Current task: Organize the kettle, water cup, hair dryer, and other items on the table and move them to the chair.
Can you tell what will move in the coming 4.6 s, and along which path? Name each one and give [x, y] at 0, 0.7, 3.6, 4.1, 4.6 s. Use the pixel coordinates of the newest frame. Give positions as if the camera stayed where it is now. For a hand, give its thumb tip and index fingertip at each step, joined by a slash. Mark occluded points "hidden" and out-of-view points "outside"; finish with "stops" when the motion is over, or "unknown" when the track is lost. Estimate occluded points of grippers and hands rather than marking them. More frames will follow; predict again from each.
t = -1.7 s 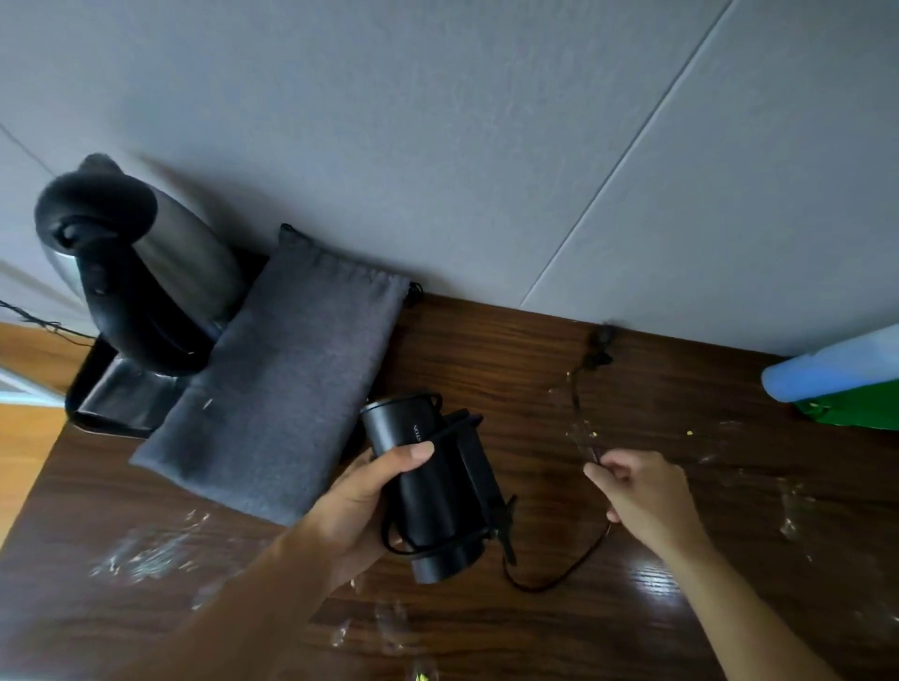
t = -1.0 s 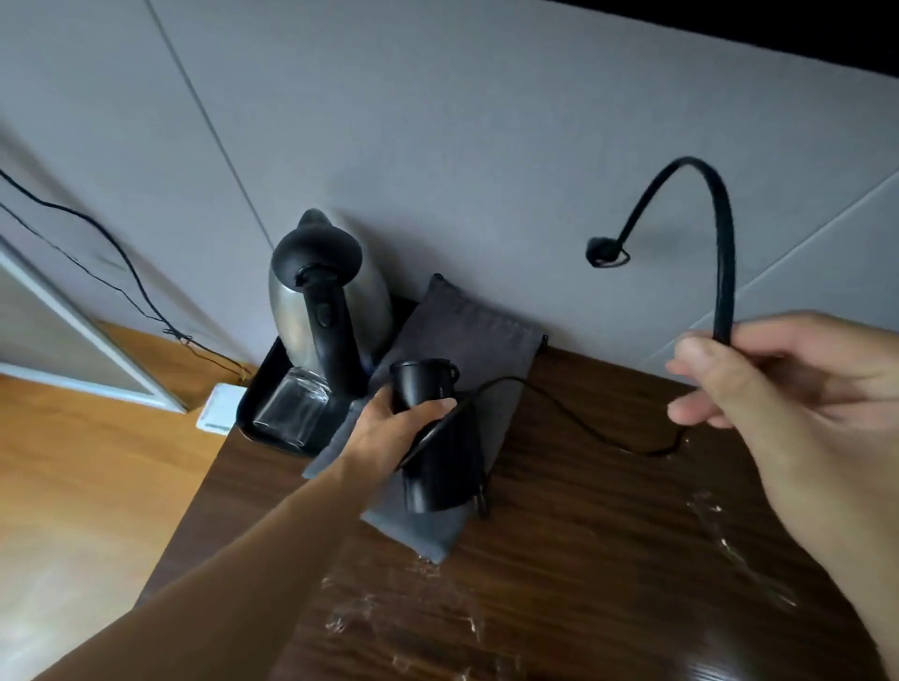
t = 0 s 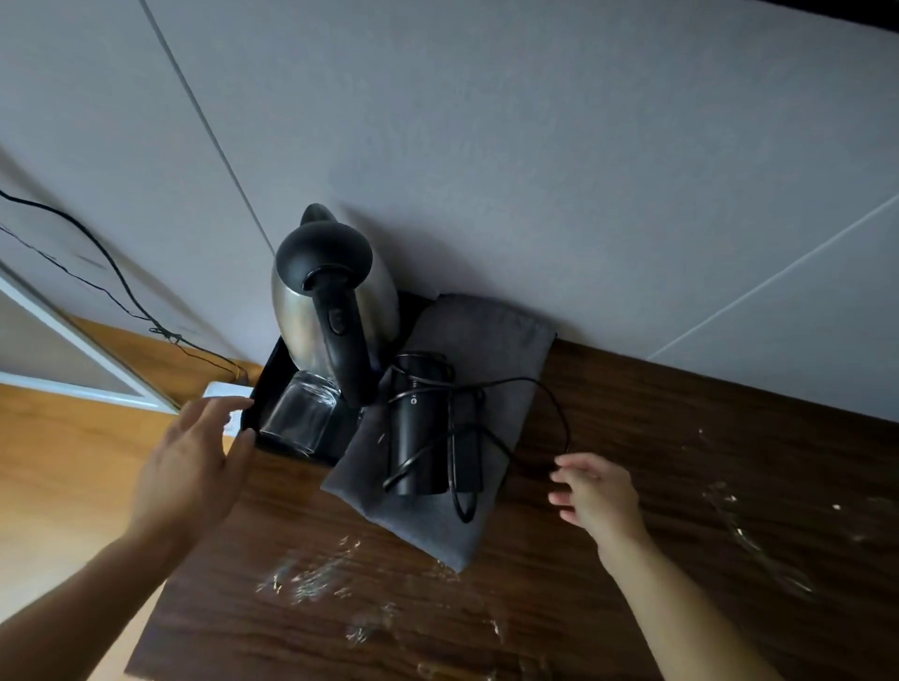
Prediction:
black hair dryer with cord: [428, 425] [432, 428] outside outside outside
black tray: [371, 407] [376, 409] outside outside outside
steel kettle with black lid: [334, 299] [334, 301] outside outside outside
clear drinking glass: [302, 413] [304, 414] outside outside outside
grey fabric pouch: [457, 414] [454, 421] outside outside outside
left hand: [249, 438]/[249, 408] [249, 419]/[264, 388] outside outside outside
right hand: [566, 472]/[553, 462] [507, 464]/[501, 451] unknown

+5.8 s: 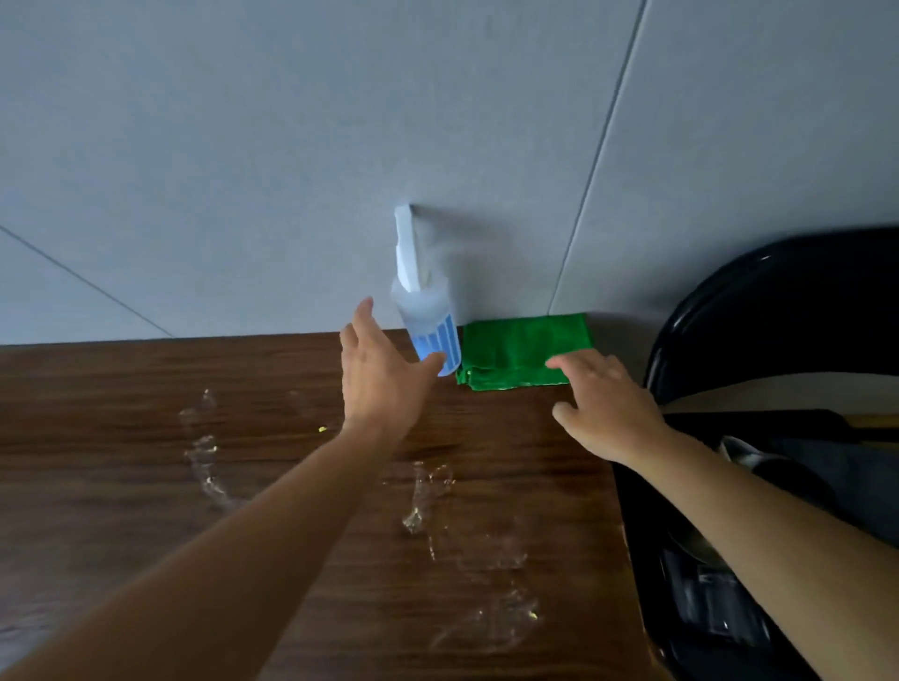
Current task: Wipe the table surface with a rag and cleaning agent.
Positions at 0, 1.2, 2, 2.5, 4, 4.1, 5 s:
spray bottle of blue cleaner: [426, 309] [369, 420] [306, 637] [204, 654] hidden hidden [296, 672]
green cloth: [527, 351] [541, 389] [541, 391] [532, 428] [583, 435] [579, 428] [597, 505]
left hand: [443, 354]/[371, 299] [411, 445]/[391, 332] [370, 573]/[349, 524] [282, 632]/[283, 567] unknown
right hand: [559, 401]/[548, 360] [494, 438]/[498, 377] [491, 451]/[499, 384] [488, 460]/[490, 430] [541, 446]/[555, 386] [526, 437]/[553, 387] [543, 498]/[561, 449]

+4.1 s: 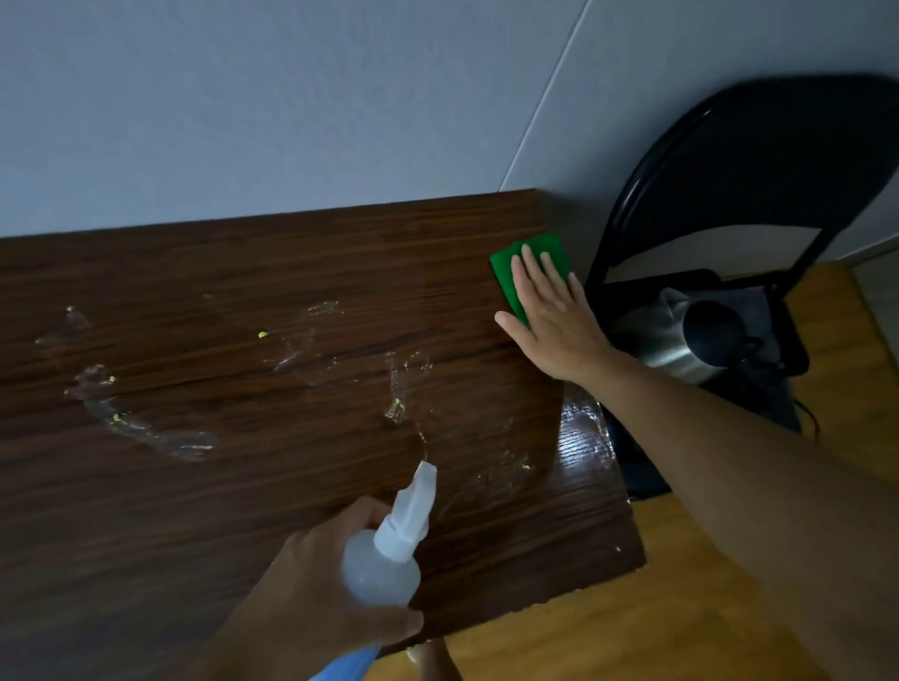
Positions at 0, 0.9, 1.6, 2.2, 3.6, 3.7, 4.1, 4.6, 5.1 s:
spray bottle of blue cleaner: hidden [325, 574] [245, 585] [183, 612] outside outside outside outside outside
green cloth: [539, 298] [562, 365] [485, 432] [344, 479] [438, 410] [428, 369] [265, 347] [227, 390] [432, 522]
right hand: [499, 310]/[517, 257] [524, 364]/[531, 317] [432, 400]/[481, 368] [286, 488]/[299, 431] [385, 378]/[439, 345] [373, 336]/[429, 306] [190, 339]/[246, 288] [159, 393]/[194, 336] [388, 495]/[439, 452]

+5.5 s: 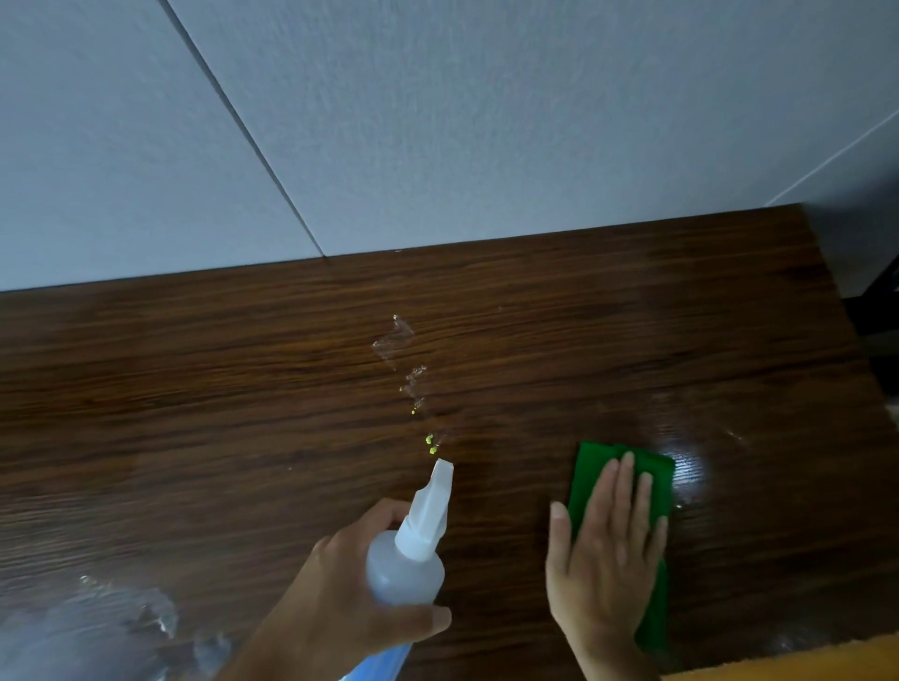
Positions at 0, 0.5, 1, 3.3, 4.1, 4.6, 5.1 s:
spray bottle of blue cleaner: [398, 593] [285, 597] [246, 588] outside outside outside outside
green cloth: [618, 541] [447, 363] [434, 511] [569, 555] [318, 497] [394, 495] [337, 530]
left hand: [448, 630]/[432, 516] [349, 604]/[331, 515] [316, 560]/[305, 489] outside/[312, 637] outside/[174, 603] outside/[171, 615] outside/[121, 636]
right hand: [562, 499]/[613, 469] [386, 357]/[423, 312] [382, 574]/[371, 498] [523, 530]/[553, 477] [261, 483]/[310, 428] [352, 479]/[384, 425] [293, 513]/[329, 456]

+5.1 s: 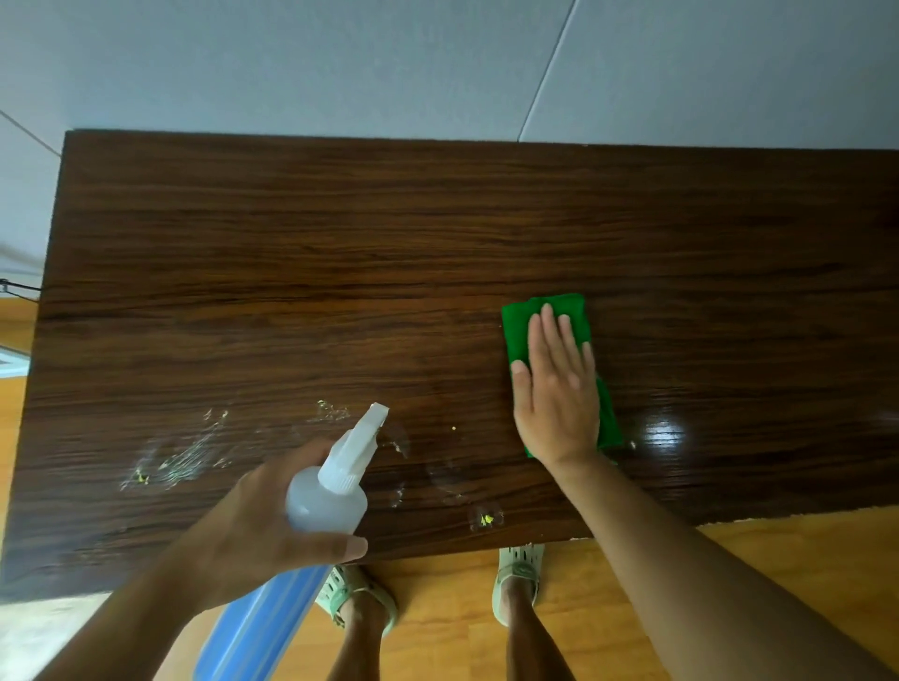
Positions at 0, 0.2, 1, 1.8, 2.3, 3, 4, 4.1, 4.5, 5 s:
spray bottle of blue cleaner: [292, 559] [256, 571] [223, 635] [104, 650] [50, 654] [3, 661] outside outside outside outside
green cloth: [558, 376] [510, 404] [593, 466] [426, 457] [382, 436] [395, 445] [144, 483] [194, 459] [366, 420] [305, 413]
left hand: [364, 547]/[361, 453] [331, 543]/[334, 463] [305, 604]/[320, 521] [198, 637]/[222, 532] [152, 628]/[180, 530] [100, 626]/[131, 540] outside/[4, 549] outside outside/[18, 527] outside
right hand: [523, 356]/[539, 318] [470, 392]/[489, 347] [561, 448]/[578, 404] [388, 425]/[435, 389] [359, 426]/[368, 372] [373, 425]/[403, 382] [97, 497]/[85, 443] [153, 465]/[148, 408] [331, 408]/[357, 357] [263, 403]/[288, 351]

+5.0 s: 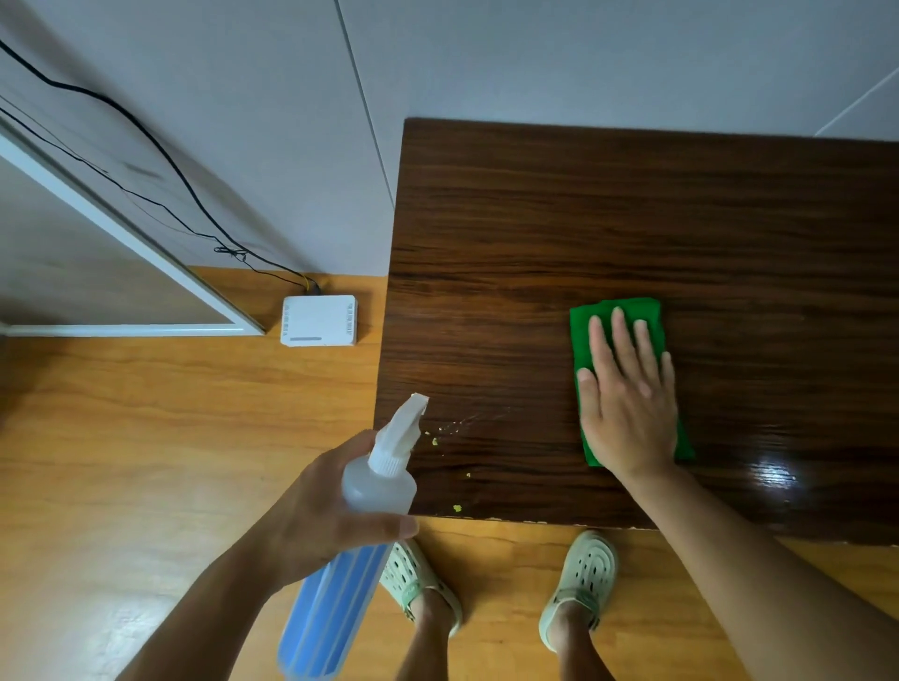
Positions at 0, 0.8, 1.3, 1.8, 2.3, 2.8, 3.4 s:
spray bottle of blue cleaner: [351, 545] [282, 541] [277, 518] [294, 527] [288, 522] [299, 524] [414, 453]
green cloth: [628, 381] [434, 451] [466, 337] [403, 462] [509, 399] [473, 422] [611, 348]
left hand: [417, 534]/[414, 448] [351, 517]/[352, 438] [342, 500]/[345, 425] [365, 505]/[363, 439] [354, 505]/[356, 429] [367, 512]/[366, 432] [481, 441]/[461, 371]
right hand: [588, 367]/[603, 322] [408, 456]/[431, 392] [422, 335]/[462, 282] [357, 490]/[376, 422] [480, 397]/[515, 339] [417, 425]/[453, 363] [573, 344]/[595, 290]

